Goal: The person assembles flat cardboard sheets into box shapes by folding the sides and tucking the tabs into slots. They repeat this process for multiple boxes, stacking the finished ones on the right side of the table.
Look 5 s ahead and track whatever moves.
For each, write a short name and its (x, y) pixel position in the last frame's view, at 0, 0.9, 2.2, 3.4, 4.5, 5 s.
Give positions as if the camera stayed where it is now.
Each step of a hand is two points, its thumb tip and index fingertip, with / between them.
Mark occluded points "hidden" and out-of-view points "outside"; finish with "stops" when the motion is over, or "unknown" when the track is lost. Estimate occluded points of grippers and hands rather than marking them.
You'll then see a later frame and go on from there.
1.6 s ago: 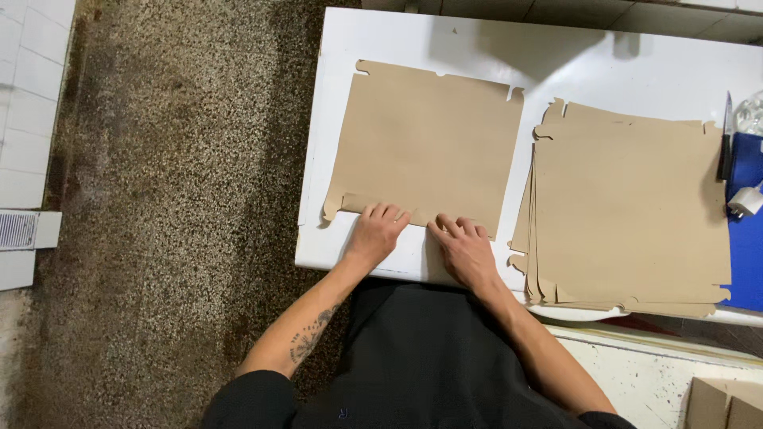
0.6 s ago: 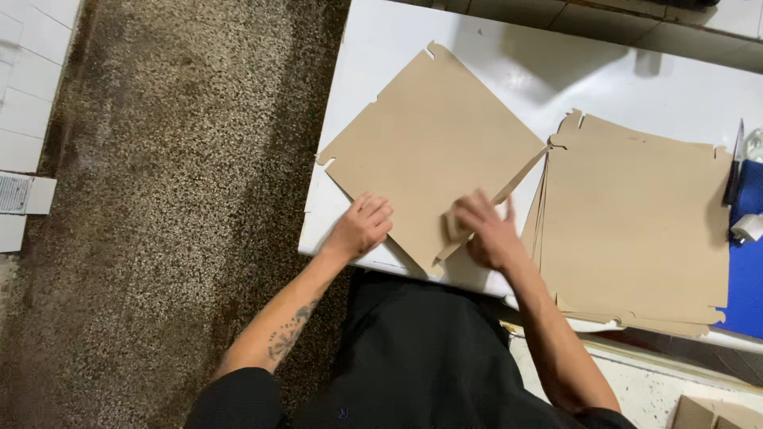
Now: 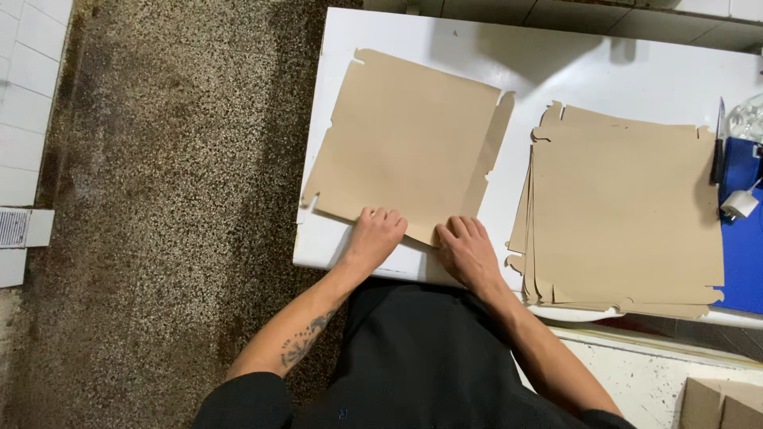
brown cardboard pizza box sheet: (408, 149) (407, 143) (411, 149) (422, 151) (420, 145) (388, 164)
left hand: (397, 225)/(395, 229) (386, 199)/(370, 199) (326, 236)/(352, 213) (386, 220)/(390, 216) (353, 214)/(352, 210) (347, 274)/(364, 234)
right hand: (441, 247)/(439, 231) (420, 212)/(428, 214) (448, 217)/(441, 220) (474, 224)/(471, 226) (454, 204)/(446, 201) (461, 199)/(450, 192)

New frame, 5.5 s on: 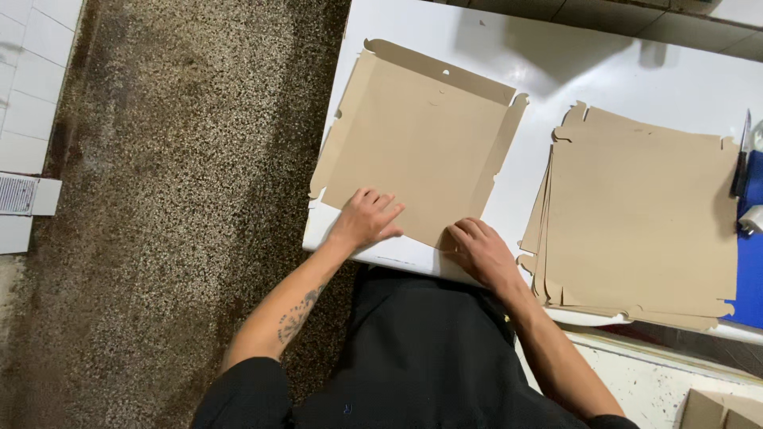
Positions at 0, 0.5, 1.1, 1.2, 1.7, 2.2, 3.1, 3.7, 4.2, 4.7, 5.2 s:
brown cardboard pizza box sheet: (416, 148) (412, 155) (421, 175) (423, 175) (432, 149) (440, 143) (446, 135) (444, 134) (417, 140) (432, 130) (442, 120)
left hand: (405, 232)/(400, 206) (404, 245)/(415, 218) (393, 269)/(411, 227) (394, 271)/(413, 227) (392, 227)/(403, 213) (378, 206)/(380, 209) (372, 178)/(363, 171) (347, 184)/(356, 173) (373, 248)/(388, 230) (421, 234)/(418, 230) (414, 227)/(404, 231)
right hand: (449, 255)/(448, 230) (446, 256)/(448, 235) (454, 261)/(456, 249) (441, 278)/(451, 245) (465, 239)/(465, 230) (460, 227)/(455, 227) (443, 211)/(428, 205) (458, 227)/(455, 214) (490, 192)/(482, 174) (441, 236)/(436, 222) (436, 222)/(433, 215)

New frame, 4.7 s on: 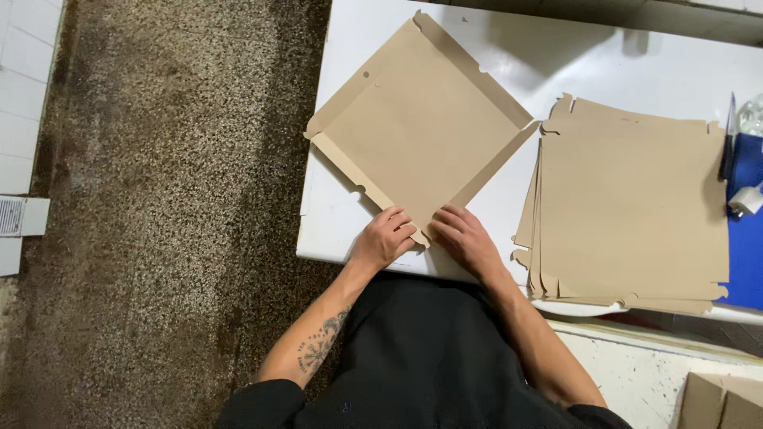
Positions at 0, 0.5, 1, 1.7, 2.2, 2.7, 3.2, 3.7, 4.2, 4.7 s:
brown cardboard pizza box sheet: (421, 130) (430, 119) (434, 124) (429, 126) (398, 125) (401, 127) (413, 147) (394, 145) (396, 148) (395, 154)
left hand: (416, 235)/(412, 231) (408, 228)/(399, 232) (404, 222)/(389, 204) (371, 226)/(378, 228) (414, 210)/(413, 197) (423, 229)/(426, 205) (407, 207)/(392, 210) (359, 186)/(373, 153) (357, 187)/(375, 155) (383, 187)/(386, 139)
right hand: (436, 236)/(430, 222) (430, 221)/(427, 215) (439, 226)/(425, 213) (471, 195)/(469, 188) (450, 246)/(446, 225) (471, 211)/(474, 202) (512, 205)/(510, 194) (485, 205)/(500, 197) (478, 231)/(474, 198) (516, 199)/(522, 188)

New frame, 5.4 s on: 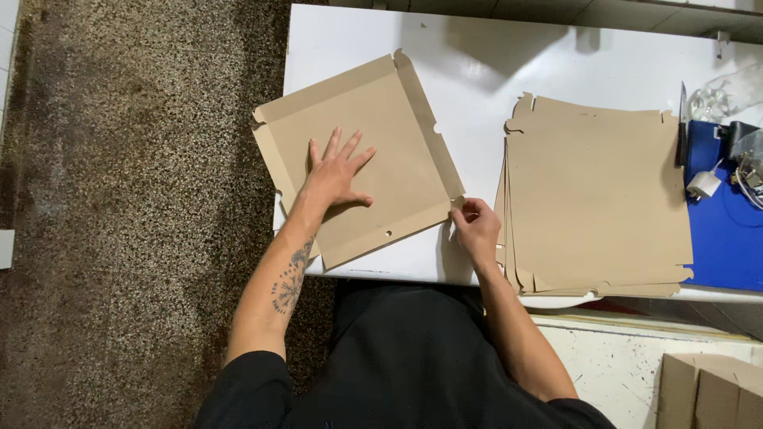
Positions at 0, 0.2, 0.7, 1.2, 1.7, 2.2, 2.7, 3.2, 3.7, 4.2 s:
left hand: (370, 204)/(374, 152) (369, 205)/(374, 152) (370, 203)/(373, 152) (369, 203)/(372, 153) (371, 203)/(372, 152) (369, 203)/(371, 152) (369, 200)/(371, 163) (308, 254)/(293, 258) (303, 254)/(309, 254) (297, 201)/(304, 200)
right hand: (454, 212)/(460, 204) (455, 215)/(460, 202) (449, 220)/(440, 208) (456, 211)/(452, 209) (460, 224)/(449, 212) (468, 217)/(466, 210) (452, 216)/(443, 211) (446, 215)/(444, 212) (448, 216)/(445, 212) (429, 220)/(447, 208)

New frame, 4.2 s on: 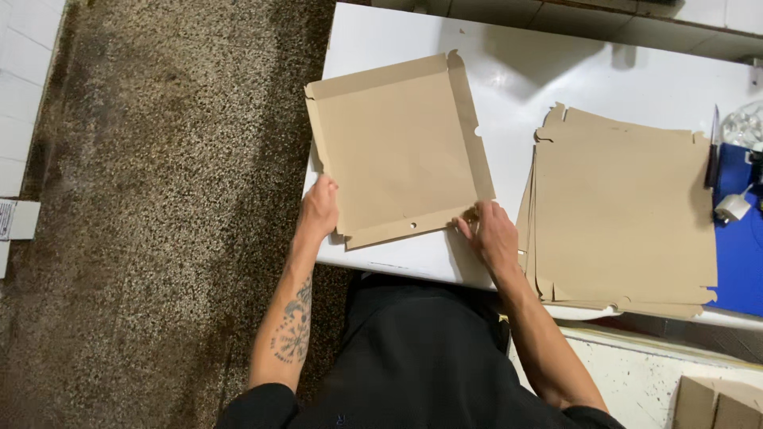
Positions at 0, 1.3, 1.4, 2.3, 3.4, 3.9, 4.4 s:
brown cardboard pizza box sheet: (399, 151) (426, 138) (425, 137) (439, 125) (432, 135) (440, 121) (444, 133)
left hand: (332, 190)/(337, 190) (342, 201)/(357, 192) (348, 206)/(357, 201) (382, 210)/(380, 209) (380, 202)/(386, 190) (387, 211)/(388, 205) (361, 205)/(364, 205)
right hand: (457, 219)/(476, 209) (491, 226)/(499, 210) (498, 223)/(503, 206) (399, 201)/(401, 203) (463, 232)/(466, 230) (417, 211)/(414, 200) (406, 199)/(408, 198)

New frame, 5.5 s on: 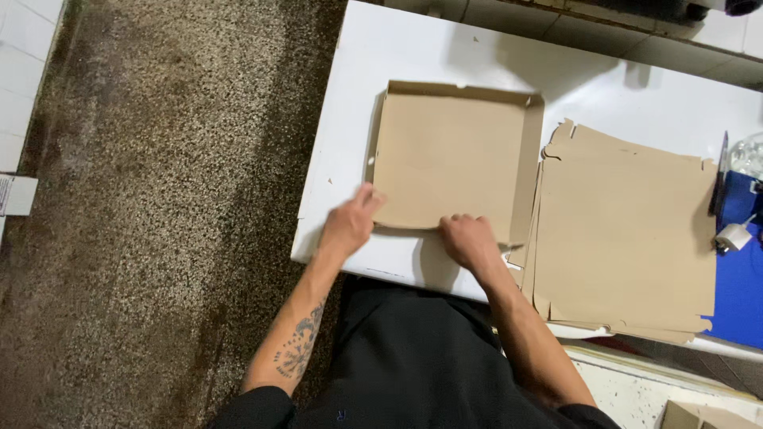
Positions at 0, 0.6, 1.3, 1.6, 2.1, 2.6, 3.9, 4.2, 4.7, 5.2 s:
brown cardboard pizza box sheet: (457, 163) (435, 152) (433, 154) (440, 151) (472, 163) (471, 162) (447, 153) (448, 145) (456, 146) (455, 149)
left hand: (371, 221)/(387, 204) (376, 209)/(372, 210) (427, 255)/(424, 255) (421, 247)/(423, 247) (395, 231)/(392, 227) (399, 226)/(395, 228) (354, 193)/(358, 193) (419, 240)/(433, 220) (396, 236)/(406, 223) (384, 233)/(385, 234)
right hand: (444, 237)/(447, 234) (451, 256)/(447, 244) (442, 260)/(438, 250) (442, 236)/(439, 229) (422, 227)/(418, 225) (414, 222)/(413, 225) (466, 239)/(463, 235) (427, 244)/(423, 228) (422, 234)/(419, 228) (415, 219)/(414, 218)

